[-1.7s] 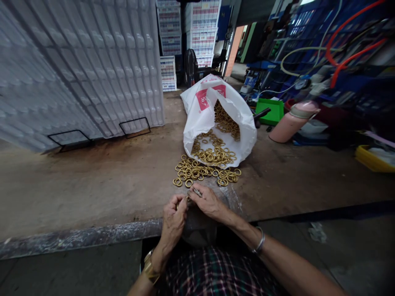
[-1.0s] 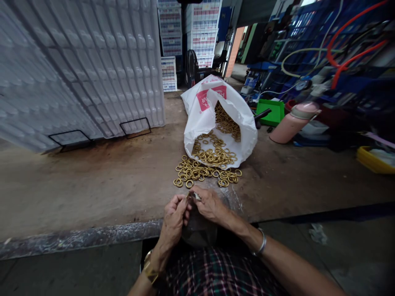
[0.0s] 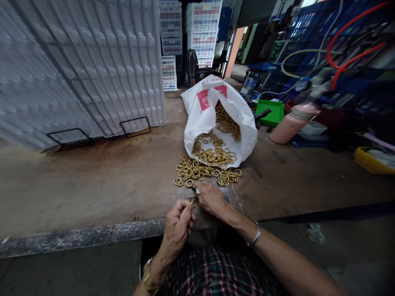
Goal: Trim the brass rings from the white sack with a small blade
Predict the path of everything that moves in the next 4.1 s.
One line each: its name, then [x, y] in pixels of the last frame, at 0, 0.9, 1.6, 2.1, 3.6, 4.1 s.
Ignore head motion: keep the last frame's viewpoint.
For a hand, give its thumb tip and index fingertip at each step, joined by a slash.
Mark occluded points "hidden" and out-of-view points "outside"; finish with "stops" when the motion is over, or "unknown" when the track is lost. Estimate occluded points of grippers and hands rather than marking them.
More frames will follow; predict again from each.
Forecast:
brass ring: [189, 183] [190, 188] [187, 197] [188, 197] hidden hidden
brass ring: hidden hidden hidden hidden [190, 179] [187, 195]
left hand: [190, 203]/[191, 211] [182, 195]/[180, 194] [188, 196]/[189, 201] [188, 196]/[189, 203] [180, 198]/[181, 200] [186, 195]/[187, 198]
right hand: [202, 195]/[195, 190] [194, 187]/[191, 185] [188, 191]/[190, 195] [190, 188]/[189, 193] [195, 186]/[192, 182] [190, 192]/[191, 194]

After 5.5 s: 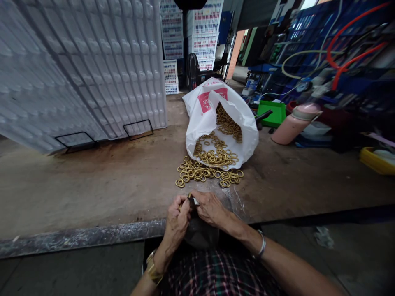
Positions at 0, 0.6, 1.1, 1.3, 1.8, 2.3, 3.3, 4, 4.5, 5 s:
small metal blade: [194, 201] [190, 186] [181, 182] [184, 183] [196, 181] [201, 180] [203, 182] [194, 193] [199, 185] [198, 186]
bunch of brass rings: [180, 208] [181, 220] [172, 213] [171, 211] [178, 199] [181, 201] [188, 205] [185, 206] [183, 206] [180, 210]
brass ring: [189, 197] [184, 204] hidden hidden hidden hidden hidden hidden hidden hidden
brass ring: hidden hidden hidden [181, 188] [191, 196] [191, 188] [193, 188] [191, 190] [187, 192] [185, 192]
left hand: [190, 198]/[190, 206] [184, 200]/[187, 208] [173, 197]/[176, 200] [174, 195]/[173, 199] [187, 193]/[190, 186] [189, 187]/[192, 189] [193, 187]/[191, 194] [192, 189]/[190, 196] [185, 187]/[185, 194] [185, 191]/[181, 197]
right hand: [199, 204]/[192, 202] [195, 190]/[189, 185] [183, 185]/[181, 181] [185, 186]/[182, 184] [189, 188]/[191, 190] [192, 178]/[192, 183] [196, 180]/[195, 187] [200, 195]/[195, 192] [191, 186]/[195, 197] [190, 188]/[191, 194]

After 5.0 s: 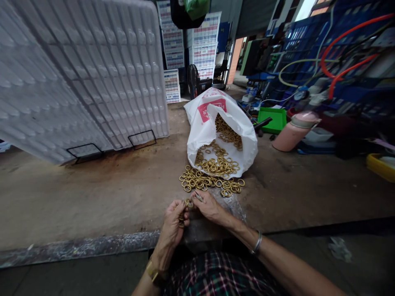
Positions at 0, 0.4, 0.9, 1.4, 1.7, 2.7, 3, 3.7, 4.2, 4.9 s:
small metal blade: [199, 197] [197, 197] [196, 197] [197, 195] [195, 197] [196, 197] [194, 201] [192, 208] [189, 195] [190, 194]
brass ring: [191, 204] [189, 202] [189, 205] [189, 205] [187, 205] [187, 206] [184, 205] [186, 206] [184, 209] hidden
left hand: [186, 202]/[182, 207] [187, 203]/[183, 201] [189, 205]/[186, 206] [188, 203]/[187, 206] [187, 205]/[186, 207] [186, 207]/[185, 206] [183, 205]/[182, 205] [186, 205]/[182, 207] [185, 209]/[183, 206] [178, 207]/[178, 210]

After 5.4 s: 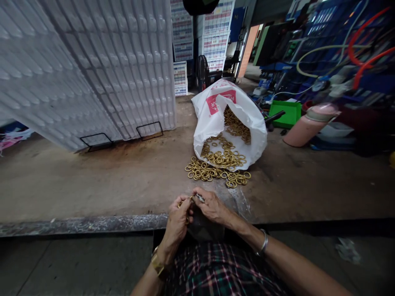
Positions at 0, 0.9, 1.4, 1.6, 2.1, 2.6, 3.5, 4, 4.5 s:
small metal blade: [200, 198] [204, 202] [205, 200] [207, 201] [200, 208] [199, 209] [208, 189] [211, 187] [207, 179]
bunch of brass rings: [186, 218] [192, 227] [188, 216] [187, 214] [187, 214] [187, 216] hidden hidden hidden
brass ring: [191, 200] [195, 208] [196, 205] [197, 203] [197, 204] [196, 206] hidden hidden hidden
left hand: [192, 197]/[192, 201] [198, 208]/[196, 211] [199, 206]/[198, 211] [199, 205]/[197, 210] [197, 205]/[197, 211] [197, 208]/[196, 217] [202, 228]/[201, 229] unknown
right hand: [194, 197]/[192, 199] [196, 202]/[197, 208] [197, 199]/[197, 206] [202, 200]/[198, 203] [203, 209]/[198, 208] [203, 210]/[198, 209] [216, 192]/[209, 189] [216, 188]/[208, 183] [210, 181]/[204, 172]

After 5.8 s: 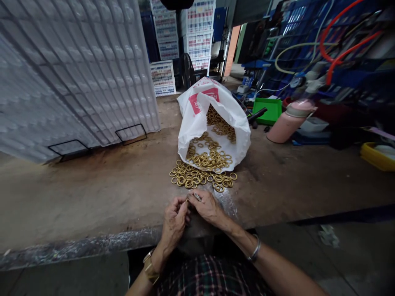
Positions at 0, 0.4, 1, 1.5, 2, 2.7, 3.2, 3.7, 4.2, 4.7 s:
small metal blade: [197, 197] [196, 198] [187, 206] [187, 205] [186, 205] [180, 183] [187, 183] [188, 195] [186, 197] [188, 200]
brass ring: [187, 200] [186, 203] [183, 202] [182, 202] [181, 203] [173, 212] [170, 218] hidden hidden hidden
brass ring: hidden hidden hidden hidden hidden hidden [182, 187] [178, 201] stops
left hand: [189, 200]/[189, 205] [186, 203]/[188, 207] [182, 203]/[183, 208] [182, 203]/[182, 209] [182, 204]/[181, 211] [173, 209]/[174, 209] [171, 205]/[172, 205] [177, 202]/[179, 207] [178, 202]/[181, 210] [176, 202]/[178, 209]
right hand: [189, 195]/[190, 203] [188, 196]/[192, 206] [192, 209]/[185, 208] [191, 207]/[186, 205] [191, 208]/[186, 206] [185, 184]/[179, 176] [186, 184]/[184, 181] [179, 196]/[181, 199] [178, 197]/[182, 205] [182, 198]/[182, 206]

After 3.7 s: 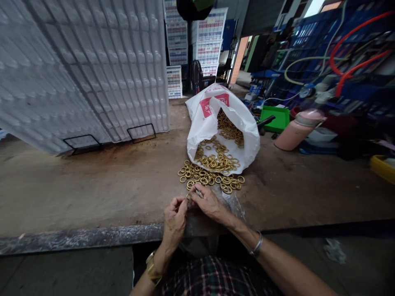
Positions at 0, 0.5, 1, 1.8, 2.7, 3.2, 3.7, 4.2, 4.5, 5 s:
small metal blade: [199, 193] [196, 194] [197, 198] [193, 194] [200, 188] [197, 194] [197, 192] [197, 195] [197, 196] [192, 202]
brass ring: [189, 198] [188, 198] [189, 200] [192, 207] [179, 211] hidden hidden hidden hidden hidden
brass ring: hidden hidden hidden hidden [190, 191] [187, 197] [188, 199] stops
left hand: [188, 199]/[189, 204] [189, 199]/[191, 207] [188, 199]/[188, 206] [193, 207]/[192, 216] [181, 197]/[179, 199] [189, 197]/[189, 202] [189, 197]/[190, 204] [188, 198]/[190, 205] [187, 199]/[189, 206] [187, 200]/[187, 210]
right hand: [189, 193]/[191, 197] [189, 194]/[192, 202] [192, 196]/[192, 204] [200, 199]/[195, 196] [191, 187]/[191, 191] [188, 193]/[189, 197] [190, 191]/[192, 200] [190, 192]/[189, 199] [194, 196]/[191, 198] [196, 206]/[190, 203]

